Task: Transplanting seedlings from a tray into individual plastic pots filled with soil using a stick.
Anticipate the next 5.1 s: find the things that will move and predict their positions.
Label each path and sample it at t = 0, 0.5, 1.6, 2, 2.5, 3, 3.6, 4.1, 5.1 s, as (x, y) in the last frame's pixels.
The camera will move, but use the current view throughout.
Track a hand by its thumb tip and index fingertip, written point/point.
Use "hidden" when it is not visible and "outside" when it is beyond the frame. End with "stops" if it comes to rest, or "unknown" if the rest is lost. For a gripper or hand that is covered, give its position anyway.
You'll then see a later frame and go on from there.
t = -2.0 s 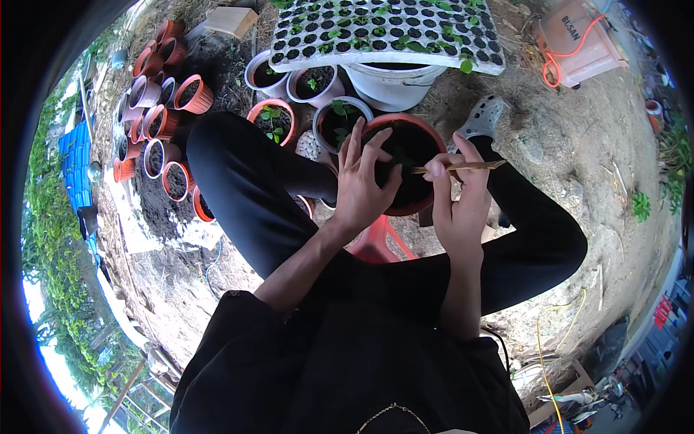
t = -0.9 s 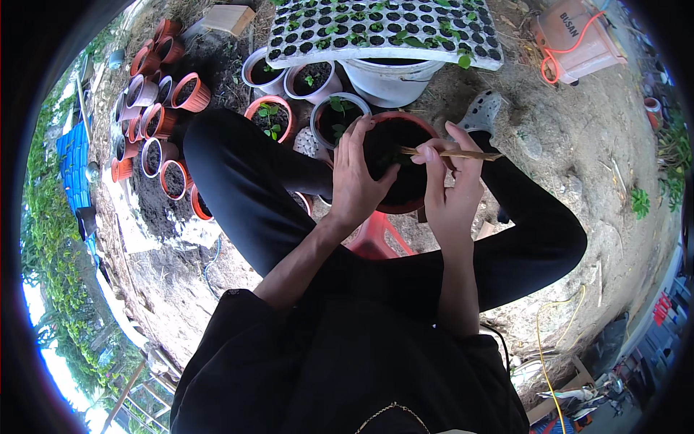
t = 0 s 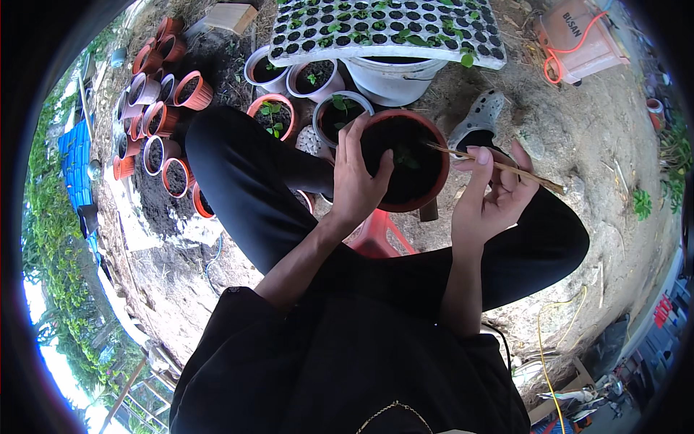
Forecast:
thin bamboo stick: (493, 166) (475, 159) (461, 162) (465, 151) (480, 159) (481, 160) (435, 157) (452, 168) (480, 163)
left hand: (388, 155)/(367, 115) (364, 143)/(351, 115) (362, 139)/(351, 120) (364, 138)/(355, 122) (364, 138)/(356, 122) (363, 138)/(356, 123) (344, 135)/(338, 117) (342, 134)/(337, 118) (347, 132)/(341, 122)
right hand: (480, 154)/(507, 146) (455, 149)/(479, 137) (444, 156)/(468, 128) (452, 146)/(473, 126) (468, 148)/(486, 133) (467, 148)/(485, 131) (420, 153)/(430, 128) (430, 159)/(443, 133) (469, 150)/(488, 135)

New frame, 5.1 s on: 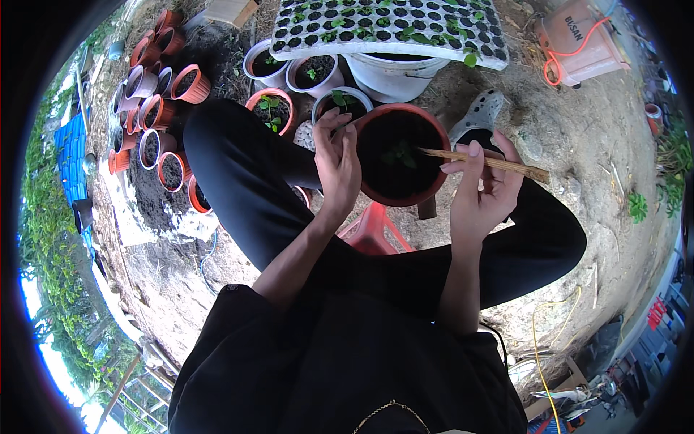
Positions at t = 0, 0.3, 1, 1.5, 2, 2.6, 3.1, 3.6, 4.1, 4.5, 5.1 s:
thin bamboo stick: (483, 162) (478, 159) (498, 169) (504, 159) (509, 159) (532, 142) (526, 121) (526, 124) (518, 130) (495, 131) (472, 137)
orange plastic pot with seedling: (400, 155) (400, 154) (402, 153) (399, 158) (400, 157) (288, 50) (188, 53) (228, 90) stops
left hand: (349, 127)/(343, 117) (349, 127)/(343, 117) (353, 134)/(348, 119) (355, 172)/(352, 169) (369, 182)/(372, 172) (263, 97)/(277, 91) (180, 77)/(186, 75) (230, 103)/(233, 103) (236, 109)/(243, 109) (188, 172)/(192, 167) (195, 158)/(196, 164)
right hand: (472, 149)/(491, 134) (466, 147)/(484, 131) (500, 154)/(524, 145) (520, 149)/(535, 141) (526, 156)/(536, 145) (548, 156)/(543, 139) (553, 152)/(547, 138) (552, 149)/(546, 135) (543, 138)/(537, 128) (515, 128)/(507, 124) (494, 129)/(486, 130)

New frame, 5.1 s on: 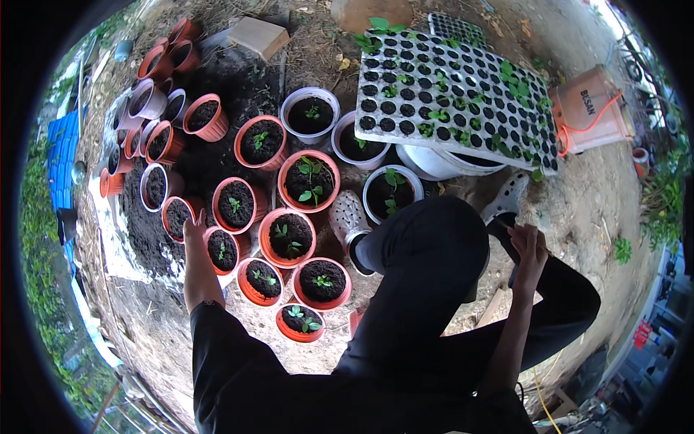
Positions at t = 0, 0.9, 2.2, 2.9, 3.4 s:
thin bamboo stick: (514, 231) (512, 221) (570, 270) (544, 269) (540, 270)
orange plastic pot of soil: (182, 218) (173, 217) (526, 266) (508, 253) (513, 262)
left hand: (201, 203)/(201, 207) (183, 219)/(176, 226) (426, 230)/(428, 221) (423, 224)/(412, 209) (440, 204)/(413, 219)
right hand: (536, 229)/(524, 224) (504, 223)/(509, 217) (583, 280)/(577, 272) (544, 269)/(552, 268) (538, 265)/(543, 263)

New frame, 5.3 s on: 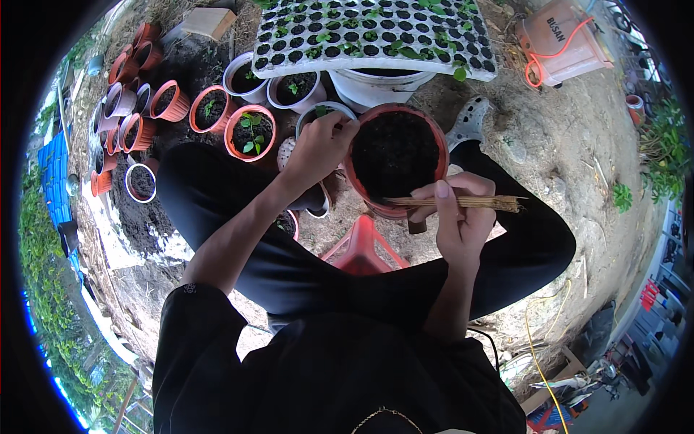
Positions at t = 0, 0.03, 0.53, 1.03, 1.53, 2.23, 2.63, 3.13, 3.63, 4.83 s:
thin bamboo stick: (455, 202) (451, 201) (487, 198) (479, 192) (474, 189) (446, 185) (469, 189) (461, 180) (488, 194) (453, 173)
right hand: (446, 184)/(454, 178) (442, 185)/(449, 178) (492, 178)/(507, 178) (468, 171)/(483, 168) (461, 170)/(472, 160) (440, 172)/(447, 154) (474, 169)/(481, 155) (466, 163)/(477, 144) (490, 171)/(498, 153) (449, 165)/(462, 137)

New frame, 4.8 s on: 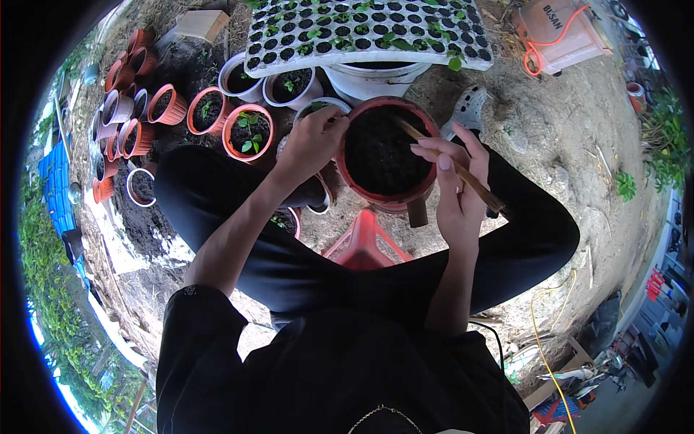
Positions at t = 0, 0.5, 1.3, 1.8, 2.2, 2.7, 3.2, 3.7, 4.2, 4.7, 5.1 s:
thin bamboo stick: (450, 165) (466, 180) (482, 183) (465, 177) (474, 177) (470, 176) (478, 189) (497, 187) (504, 172) (513, 174) (473, 155)
orange plastic pot of soil: (388, 150) (388, 150) (387, 150) (387, 150) (386, 150) (385, 151) (384, 150) (386, 157) (389, 155) (384, 153) (357, 149)
left hand: (344, 120)/(342, 117) (343, 120)/(340, 118) (343, 119)/(342, 119) (343, 120)/(343, 117) (345, 122)/(339, 114) (344, 121)/(337, 115) (342, 127)/(344, 113) (347, 132)/(358, 108) (353, 129)/(362, 105) (345, 128)/(351, 109) (318, 126)/(331, 110)
right hand: (446, 156)/(458, 128) (467, 162)/(467, 140) (481, 166)/(487, 146) (461, 163)/(467, 139) (472, 162)/(480, 139) (465, 158)/(475, 135) (475, 164)/(478, 146) (521, 165)/(521, 148) (530, 168)/(531, 158) (533, 170)/(534, 162) (472, 147)/(473, 146)

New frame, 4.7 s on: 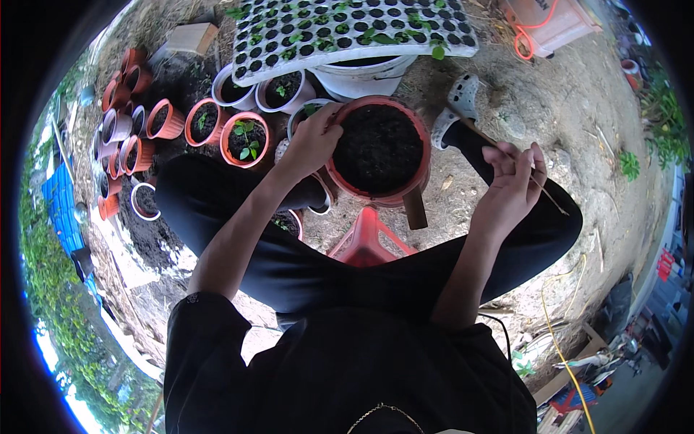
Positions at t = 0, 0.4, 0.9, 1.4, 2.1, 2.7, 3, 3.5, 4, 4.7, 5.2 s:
thin bamboo stick: (507, 158) (467, 143) (425, 187) (420, 181) (424, 180) (439, 189) (438, 189) (449, 165) (463, 132) (442, 140) (449, 136)
orange plastic pot of soil: (377, 149) (350, 147) (349, 148) (346, 142) (339, 126) (346, 132) (364, 150) (376, 160) (377, 155) (365, 148) (381, 166)
flat wooden slat: (414, 209) (414, 209) (403, 190) (403, 184) (404, 181) (413, 170) (419, 196) (421, 205) (412, 204) stops
left hand: (336, 127)/(341, 109) (310, 128)/(321, 111) (309, 131)/(319, 112) (304, 138)/(310, 112) (294, 130)/(295, 102) (301, 135)/(305, 108) (322, 140)/(330, 117) (336, 136)/(344, 115) (344, 132)/(348, 108) (346, 118)/(347, 92) (359, 124)/(362, 103)
right hand: (528, 151)/(529, 143) (465, 135)/(466, 133) (399, 163)/(405, 167) (397, 158)/(403, 165) (402, 167)/(404, 171) (417, 161)/(420, 164) (416, 162)/(421, 166) (413, 172)/(421, 170) (468, 126)/(458, 128) (419, 133)/(424, 129) (426, 129)/(430, 129)

